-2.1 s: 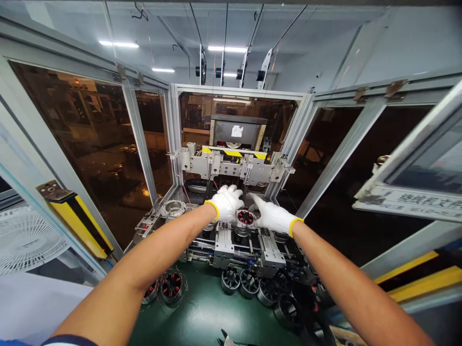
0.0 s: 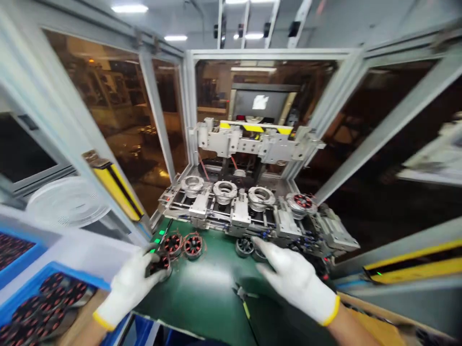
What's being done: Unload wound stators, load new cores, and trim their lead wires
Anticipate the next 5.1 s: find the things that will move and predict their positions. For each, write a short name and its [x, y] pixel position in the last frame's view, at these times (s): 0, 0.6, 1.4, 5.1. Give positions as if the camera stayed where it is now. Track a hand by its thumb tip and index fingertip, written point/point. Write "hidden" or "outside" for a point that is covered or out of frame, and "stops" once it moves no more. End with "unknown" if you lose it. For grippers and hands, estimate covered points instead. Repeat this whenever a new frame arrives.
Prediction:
copper-wound stator: [302, 202] [308, 205] [298, 212] [184, 265]
left hand: [162, 266]/[160, 263] [301, 218]/[311, 199] [308, 221]/[312, 194] [247, 329]/[255, 285]
right hand: [263, 263]/[255, 240] [325, 214]/[322, 188] [314, 220]/[310, 190] outside

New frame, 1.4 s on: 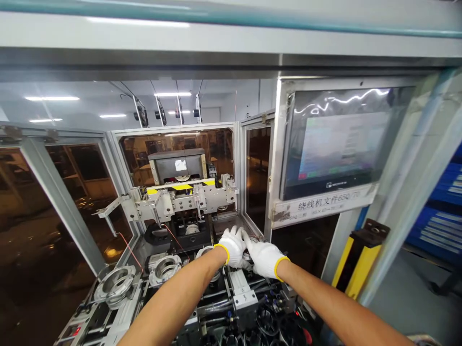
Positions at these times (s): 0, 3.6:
copper-wound stator: [247, 256] outside
left hand: [252, 270]/[247, 234] outside
right hand: [257, 266]/[243, 232] outside

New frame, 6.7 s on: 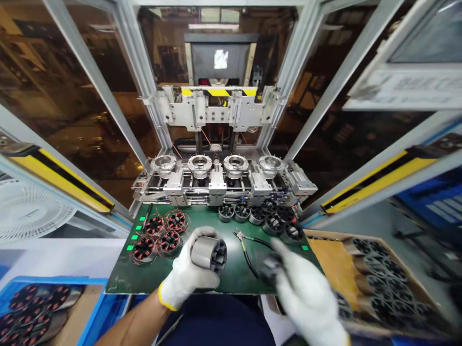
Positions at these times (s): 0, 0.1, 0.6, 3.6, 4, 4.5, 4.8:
bare steel stator core: [208, 253] [209, 259] [201, 258] [175, 220] [159, 149] [164, 152] [164, 152]
black plastic insulator cap: hidden hidden [187, 254] [163, 228] hidden hidden hidden
black plastic insulator cap: [270, 267] [235, 273] [217, 262] hidden [162, 141] stops
left hand: [216, 282]/[210, 233] [217, 292]/[211, 238] [208, 289]/[202, 240] [180, 281]/[149, 237] [169, 267]/[167, 267] [170, 264]/[166, 262] [170, 264]/[166, 261]
right hand: [272, 268]/[264, 243] [255, 268]/[247, 242] [227, 257]/[218, 236] [179, 210]/[169, 204] [158, 152]/[158, 149] [160, 158]/[160, 155] [156, 159]/[162, 156]

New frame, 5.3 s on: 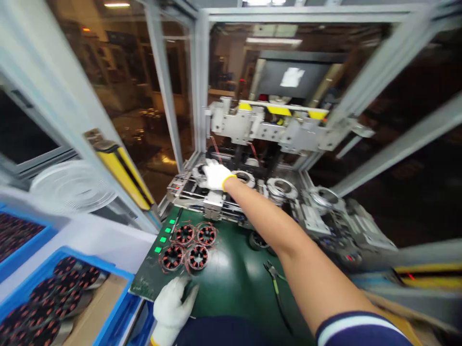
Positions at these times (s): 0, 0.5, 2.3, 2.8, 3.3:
bare steel stator core: hidden hidden [241, 286] [239, 290] [259, 297]
left hand: [193, 285]/[189, 278] [224, 301]/[219, 290] [235, 263]/[246, 269] [232, 269]/[241, 270] [261, 329]/[260, 269]
right hand: [200, 186]/[203, 172] [392, 341]/[396, 334] unknown

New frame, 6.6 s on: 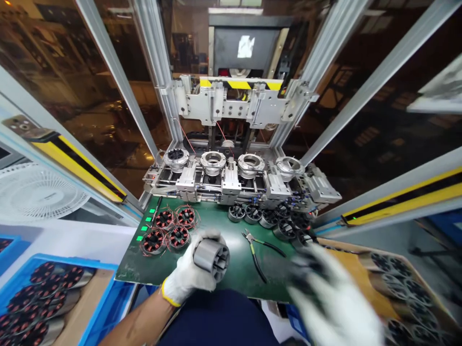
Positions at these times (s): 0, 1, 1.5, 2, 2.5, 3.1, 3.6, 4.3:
bare steel stator core: [211, 257] [202, 251] [203, 252] [206, 248] [209, 251] [202, 257] [216, 187] [214, 154]
black plastic insulator cap: [196, 251] [189, 250] [194, 255] [198, 261] [204, 271] hidden hidden hidden
black plastic insulator cap: [305, 270] [219, 257] [213, 252] [212, 234] [214, 234] [209, 241] [213, 188] [217, 146]
left hand: [212, 295]/[215, 237] [211, 276]/[207, 239] [205, 254]/[207, 234] [199, 234]/[210, 231] [204, 244]/[204, 225] [209, 281]/[204, 233] [191, 264]/[191, 240] [194, 260]/[194, 255]
right hand: [292, 285]/[294, 272] [224, 272]/[219, 257] [212, 273]/[213, 233] [202, 275]/[211, 228] [205, 273]/[221, 222] [214, 282]/[208, 240] [220, 190]/[216, 179] [212, 155]/[214, 150]

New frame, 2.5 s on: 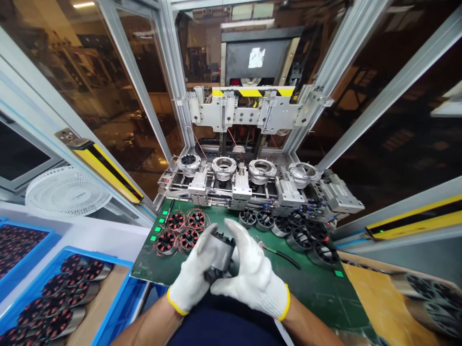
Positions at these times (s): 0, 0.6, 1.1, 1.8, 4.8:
bare steel stator core: [219, 255] [211, 260] [226, 192] [225, 160] [224, 167]
black plastic insulator cap: [224, 238] [219, 245] [224, 193] [228, 152] [224, 164]
left hand: [214, 247]/[214, 229] [218, 284]/[214, 236] [200, 266]/[201, 243] [203, 263]/[203, 259] [246, 252]/[262, 261]
right hand: [214, 276]/[230, 226] [223, 286]/[218, 243] [230, 195]/[226, 184] [222, 161]/[225, 156] [347, 317]/[338, 303]

